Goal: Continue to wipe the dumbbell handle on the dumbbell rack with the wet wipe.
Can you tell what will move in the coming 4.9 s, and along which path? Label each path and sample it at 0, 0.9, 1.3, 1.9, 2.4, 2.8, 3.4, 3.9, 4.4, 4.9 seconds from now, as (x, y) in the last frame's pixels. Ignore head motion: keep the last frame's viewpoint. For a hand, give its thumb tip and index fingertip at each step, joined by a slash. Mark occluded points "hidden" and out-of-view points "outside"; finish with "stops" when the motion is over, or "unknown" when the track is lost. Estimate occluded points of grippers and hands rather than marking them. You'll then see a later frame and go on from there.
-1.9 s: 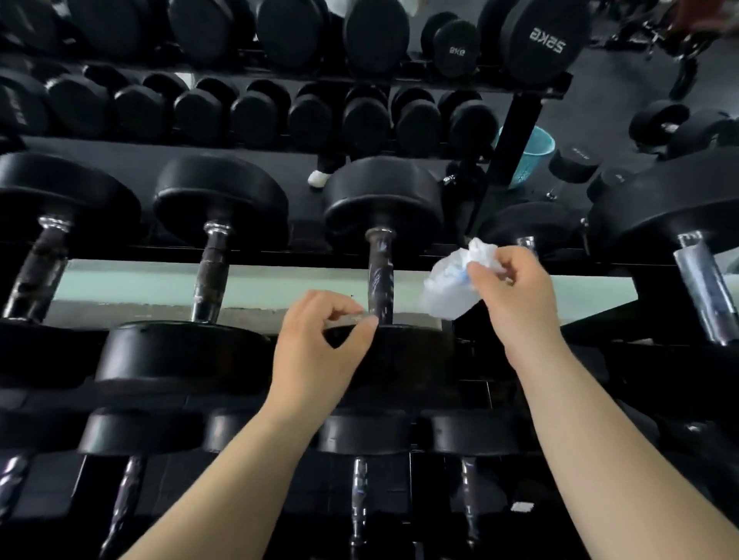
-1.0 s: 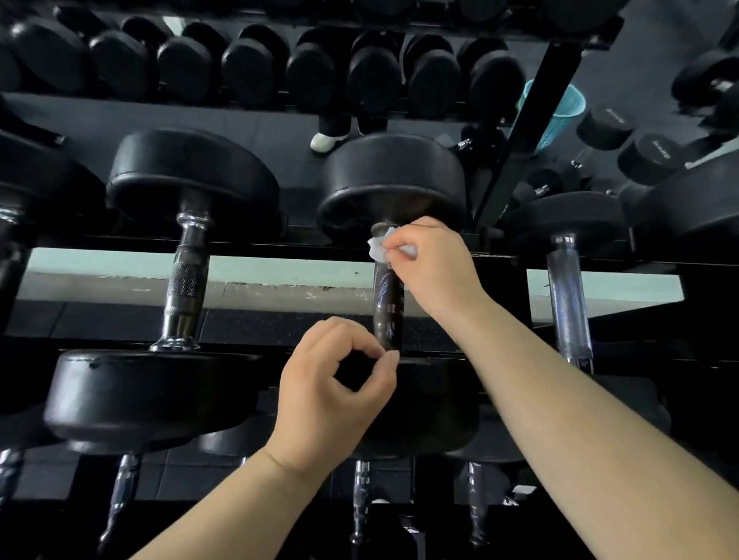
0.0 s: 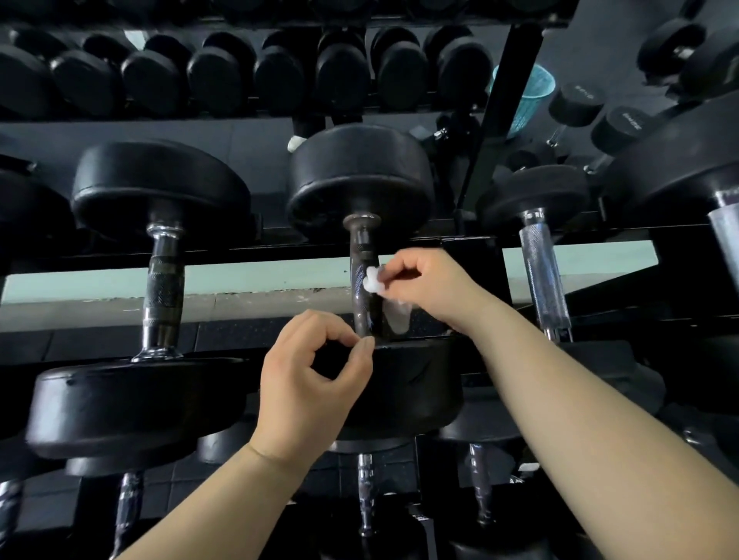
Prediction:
white and blue wet wipe: (382, 289) (350, 280) (355, 283) (372, 322) (333, 303) (325, 240) (353, 302) (358, 296) (348, 298) (343, 311)
left hand: (369, 338)/(364, 349) (366, 336)/(358, 341) (365, 336)/(353, 341) (361, 338)/(361, 333) (341, 298)/(333, 294) (337, 242)/(325, 245) (353, 291)/(347, 284) (362, 301)/(361, 296) (350, 280)/(353, 285) (342, 321)/(349, 313)
right hand: (373, 288)/(375, 282) (354, 275)/(354, 282) (354, 278)/(344, 282) (376, 317)/(365, 320) (361, 285)/(339, 278) (406, 292)/(385, 296) (402, 302)/(380, 304) (405, 303)/(383, 303) (406, 302)/(387, 300) (402, 303)/(379, 300)

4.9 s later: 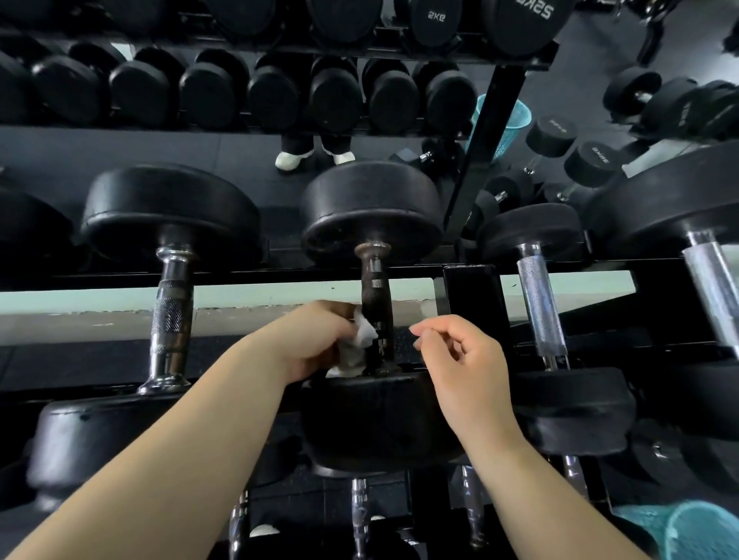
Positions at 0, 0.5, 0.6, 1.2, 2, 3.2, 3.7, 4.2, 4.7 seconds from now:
white and blue wet wipe: (358, 338) (357, 337) (357, 318) (360, 345) (669, 339) (538, 295) (554, 304) (567, 290) (566, 288)
left hand: (354, 348)/(367, 342) (348, 339)/(379, 312) (346, 327)/(381, 274) (364, 332)/(364, 280) (599, 387)/(588, 356) (594, 397)/(574, 365) (593, 398)/(579, 370) (590, 401)/(599, 375) (589, 401)/(600, 374)
right hand: (419, 333)/(401, 331) (420, 333)/(403, 335) (420, 333)/(403, 335) (429, 314)/(432, 290) (667, 337)/(679, 334) (548, 289)/(535, 290) (557, 301)/(543, 302) (549, 293)/(568, 291) (552, 288)/(556, 287)

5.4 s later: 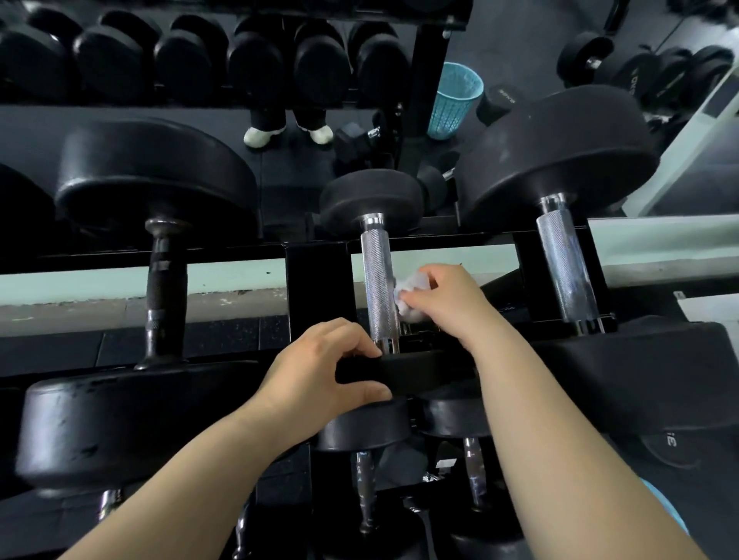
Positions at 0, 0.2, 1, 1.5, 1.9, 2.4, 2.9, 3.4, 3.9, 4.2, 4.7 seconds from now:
white and blue wet wipe: (410, 296) (401, 244) (371, 300) (357, 278) (365, 261) (367, 270) (365, 246) (361, 287) (360, 285) (359, 285) (358, 255)
left hand: (392, 390)/(380, 362) (393, 389)/(379, 361) (380, 290)/(384, 283) (343, 277)/(360, 269) (365, 261)/(363, 249) (375, 267)/(372, 259) (365, 244)/(368, 234) (366, 276)/(378, 267) (359, 288)/(373, 269) (359, 288)/(380, 267) (353, 255)/(359, 234)
right hand: (397, 289)/(407, 294) (394, 240)/(391, 235) (369, 296)/(363, 285) (414, 299)/(401, 322) (417, 311)/(403, 333) (415, 316)/(399, 338) (418, 316)/(401, 338) (417, 319)/(405, 341) (417, 318)/(407, 341) (416, 314)/(407, 337) (416, 320)/(405, 340)

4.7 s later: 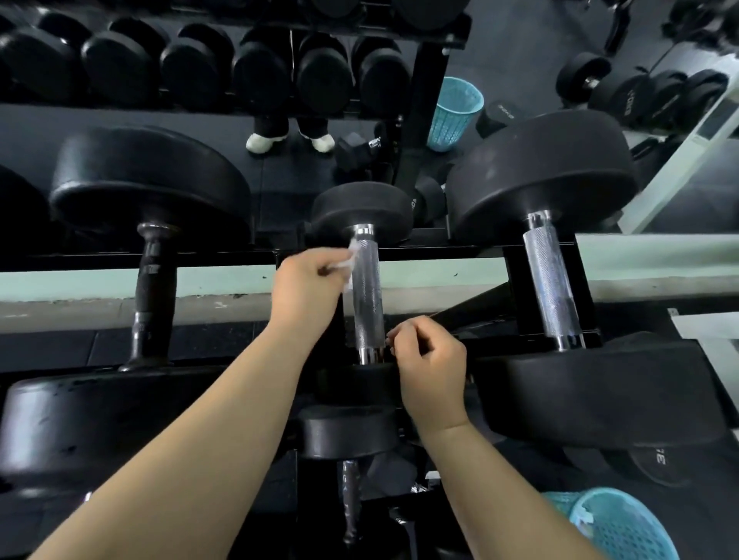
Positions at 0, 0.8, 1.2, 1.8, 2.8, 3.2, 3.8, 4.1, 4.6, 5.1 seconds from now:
white and blue wet wipe: (346, 263) (371, 311) (347, 330) outside outside (641, 284) (553, 262) (553, 264) (555, 257) (581, 242)
left hand: (341, 263)/(348, 243) (375, 309)/(396, 300) (345, 335)/(360, 310) outside (725, 375)/(703, 333) (734, 393)/(689, 365) (675, 351)/(643, 340) (672, 351)/(643, 335) (665, 349)/(636, 331) (695, 331)/(671, 343)
right hand: (400, 330)/(390, 349) (406, 328)/(395, 353) (398, 328)/(397, 359) outside outside (645, 292)/(633, 289) (564, 258)/(537, 253) (547, 261)/(535, 262) (554, 254)/(537, 254) (575, 244)/(582, 243)

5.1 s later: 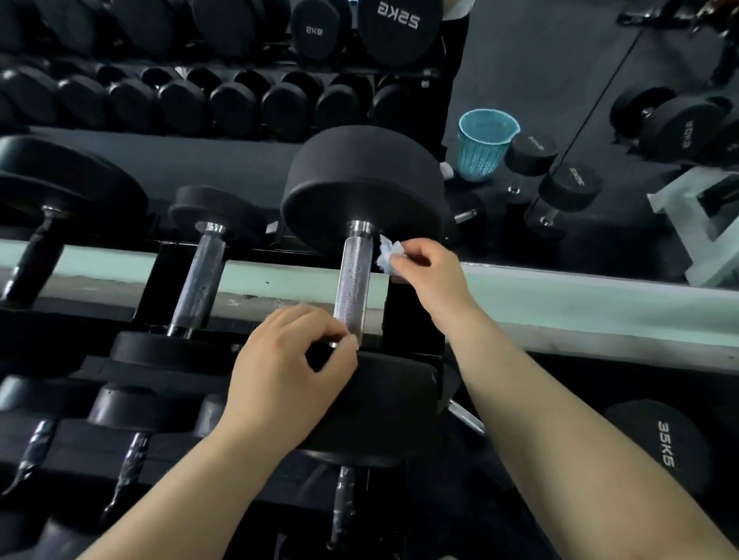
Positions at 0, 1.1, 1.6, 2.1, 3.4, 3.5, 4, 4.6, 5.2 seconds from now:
white and blue wet wipe: (389, 255) (372, 244) (348, 296) (343, 274) (351, 231) (359, 242) (337, 290) (316, 304) (301, 280)
left hand: (355, 338)/(352, 351) (352, 338)/(349, 352) (336, 322)/(341, 350) (314, 324)/(309, 338) (280, 334)/(298, 343) (282, 334)/(299, 351) (279, 330)/(297, 320) (289, 308)/(271, 284) (307, 271)/(294, 274)
right hand: (387, 257)/(385, 256) (364, 245)/(365, 246) (343, 293)/(341, 291) (338, 268)/(335, 271) (355, 236)/(349, 229) (370, 237)/(367, 237) (336, 279)/(324, 284) (315, 296)/(297, 299) (351, 286)/(333, 294)

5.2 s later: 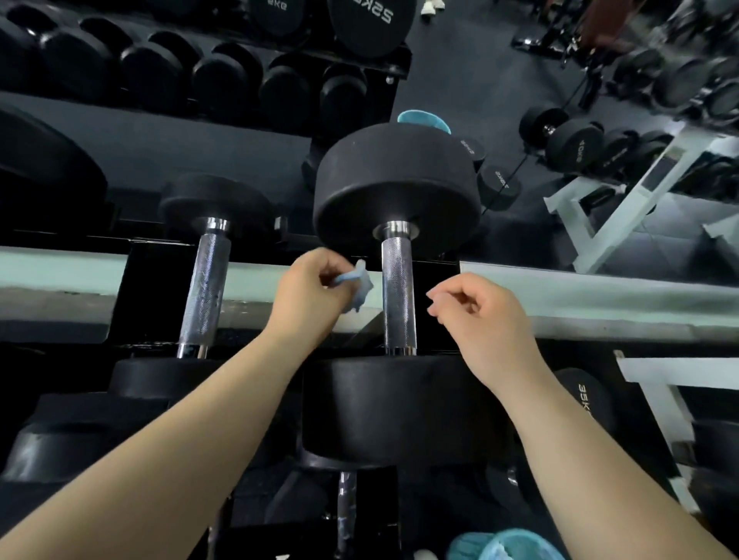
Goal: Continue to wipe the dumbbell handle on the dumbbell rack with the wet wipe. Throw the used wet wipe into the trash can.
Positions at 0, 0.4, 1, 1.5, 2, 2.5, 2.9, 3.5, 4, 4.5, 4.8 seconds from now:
white and blue wet wipe: (356, 284) (383, 296) (378, 320) (376, 318) (372, 314) (368, 317) (377, 311) (409, 439) outside outside outside
left hand: (355, 274)/(355, 279) (395, 289)/(391, 295) (389, 310)/(382, 310) (380, 300)/(375, 305) (375, 310)/(395, 304) (365, 327)/(393, 310) (372, 318)/(407, 306) (373, 445)/(440, 420) outside outside outside
right hand: (430, 290)/(422, 300) (437, 294)/(424, 304) (437, 293)/(425, 305) (440, 294)/(427, 306) (440, 295)/(425, 307) (441, 294)/(429, 306) (444, 292)/(432, 306) (506, 387)/(470, 374) outside outside outside

